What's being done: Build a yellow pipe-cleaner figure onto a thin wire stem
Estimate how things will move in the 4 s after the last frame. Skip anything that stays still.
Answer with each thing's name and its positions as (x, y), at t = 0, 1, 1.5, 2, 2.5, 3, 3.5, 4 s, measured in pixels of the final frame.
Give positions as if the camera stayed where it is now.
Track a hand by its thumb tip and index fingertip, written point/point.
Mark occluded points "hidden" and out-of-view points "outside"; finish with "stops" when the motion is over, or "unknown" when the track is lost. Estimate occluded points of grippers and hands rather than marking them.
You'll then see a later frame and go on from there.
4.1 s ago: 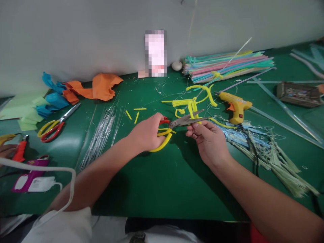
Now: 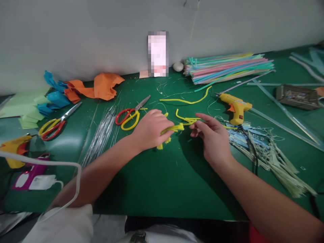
yellow pipe-cleaner figure on wire stem: (175, 128) (185, 103) (182, 104) (185, 103) (187, 128) (186, 135) (186, 134) (178, 136)
long yellow pipe cleaner: (188, 103) (188, 103) (188, 103) (188, 103) (188, 103) (189, 103) (159, 78) (133, 96)
left hand: (174, 133)/(173, 131) (168, 114)/(168, 108) (173, 123)/(169, 119) (173, 122)/(170, 124) (169, 133)/(167, 136) (176, 103)/(180, 96) (153, 84)/(154, 82) (128, 96)/(129, 97)
right hand: (197, 121)/(198, 116) (202, 119)/(201, 124) (200, 119)/(200, 123) (200, 120)/(201, 123) (204, 117)/(196, 119) (200, 119)/(190, 124) (201, 119)/(191, 122) (185, 126)/(184, 122)

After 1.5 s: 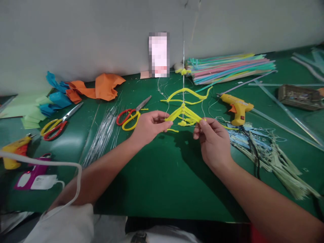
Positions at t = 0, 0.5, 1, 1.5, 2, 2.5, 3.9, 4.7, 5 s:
yellow pipe-cleaner figure on wire stem: (183, 105) (186, 103) (188, 129) (187, 135) (186, 135) (178, 136) (174, 133) (174, 136) (175, 135)
long yellow pipe cleaner: (187, 103) (187, 103) (187, 103) (190, 103) (160, 78) (136, 95) (158, 127) (149, 115) (143, 111)
left hand: (174, 124)/(170, 119) (173, 123)/(171, 125) (170, 134)/(168, 136) (176, 104)/(181, 96) (154, 84)/(155, 83) (129, 97)/(130, 98) (152, 113)/(152, 114) (144, 106)/(141, 108) (136, 99)/(132, 107)
right hand: (200, 120)/(201, 124) (201, 120)/(201, 124) (205, 118)/(196, 119) (201, 120)/(191, 124) (201, 119)/(192, 123) (186, 126)/(185, 122) (175, 138)/(174, 133) (178, 136)/(174, 129) (173, 150)/(173, 141)

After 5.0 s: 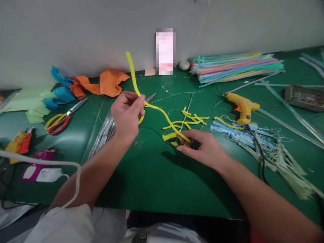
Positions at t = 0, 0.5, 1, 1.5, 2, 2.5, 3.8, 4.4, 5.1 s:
long yellow pipe cleaner: (150, 106) (158, 115) (153, 120) (159, 127) (158, 126) (157, 126) (154, 144) (169, 137) (176, 138)
left hand: (144, 94)/(139, 102) (169, 119)/(169, 118) (162, 128)/(164, 126) (156, 133)/(162, 131) (160, 133)/(162, 133) (161, 133)/(163, 133) (171, 138)/(171, 140) (170, 139)/(172, 138) (172, 138)/(171, 137)
right hand: (178, 147)/(178, 138) (190, 133)/(188, 136) (192, 130)/(189, 128) (185, 139)/(181, 139) (183, 144)/(180, 142) (181, 142)/(178, 142) (187, 148)/(179, 141) (202, 138)/(196, 130) (182, 150)/(182, 144)

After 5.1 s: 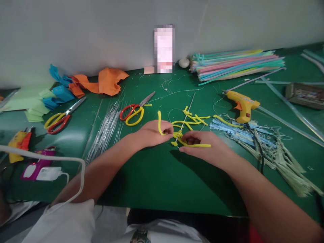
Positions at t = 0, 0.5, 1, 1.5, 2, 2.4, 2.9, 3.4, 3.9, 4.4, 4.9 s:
yellow pipe-cleaner figure on wire stem: (179, 132) (180, 132) (181, 132) (183, 131) (183, 131) (183, 132) (184, 131) (186, 132) stops
long yellow pipe cleaner: (175, 136) (173, 137) (178, 134) (186, 127) (177, 132) (176, 132) (179, 129) (189, 124) (192, 126) (197, 122) (190, 129)
left hand: (172, 136)/(170, 136) (165, 141)/(166, 138) (174, 136)/(170, 138) (179, 134)/(177, 139) (179, 138)/(180, 139) (178, 135)/(179, 135) (179, 128)/(177, 133) (179, 135)/(179, 139) (182, 136)/(182, 141) (200, 127)/(198, 122) (197, 119)/(195, 123)
right hand: (181, 148)/(181, 142) (186, 137)/(183, 137) (184, 140)/(180, 136) (185, 136)/(181, 133) (189, 128)/(189, 131) (191, 129)/(191, 132) (191, 127)/(191, 127) (192, 128)/(189, 127) (194, 129)/(193, 132) (192, 131)/(192, 135) (194, 136)/(188, 136)

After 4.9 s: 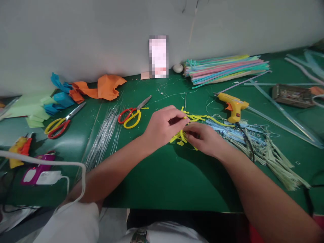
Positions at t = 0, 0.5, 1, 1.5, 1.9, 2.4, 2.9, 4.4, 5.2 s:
yellow pipe-cleaner figure on wire stem: (181, 134) (180, 136) (179, 136) (175, 141) (175, 141) (173, 138) (177, 140) (175, 138) (183, 132)
long yellow pipe cleaner: (183, 130) (180, 132) (178, 134) (174, 139) (174, 138) (172, 132) (180, 141) (178, 140) (187, 132)
left hand: (188, 120)/(187, 123) (189, 117)/(189, 121) (185, 120)/(184, 122) (188, 123)/(185, 125) (187, 123)/(185, 125) (182, 119)/(180, 122) (176, 143)/(177, 133) (156, 144)/(154, 143) (174, 133)/(179, 134)
right hand: (188, 136)/(182, 136) (183, 146)/(186, 145) (184, 142)/(184, 144) (175, 147)/(181, 147) (174, 143)/(179, 144) (173, 144)/(173, 142) (171, 143)/(171, 145) (176, 143)/(174, 143) (188, 132)/(188, 132)

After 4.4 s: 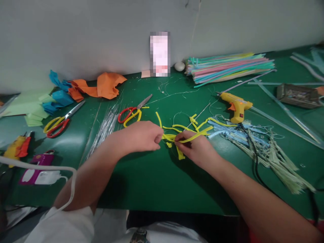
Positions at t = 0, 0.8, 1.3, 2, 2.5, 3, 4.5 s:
yellow pipe-cleaner figure on wire stem: (177, 138) (186, 134) (186, 133) (158, 107) (178, 145) (175, 144) (175, 144)
long yellow pipe cleaner: (180, 140) (190, 133) (190, 133) (163, 77) (178, 129) (175, 131) (170, 134)
left hand: (157, 144)/(155, 144) (176, 134)/(181, 135) (175, 135)/(183, 135) (148, 90)/(145, 95) (180, 136)/(177, 137) (176, 131)/(177, 129) (179, 127)/(181, 125)
right hand: (178, 144)/(176, 143) (191, 133)/(190, 133) (192, 135)/(189, 132) (254, 105)/(232, 105) (189, 128)/(190, 131) (191, 127)/(192, 119) (195, 128)/(184, 129)

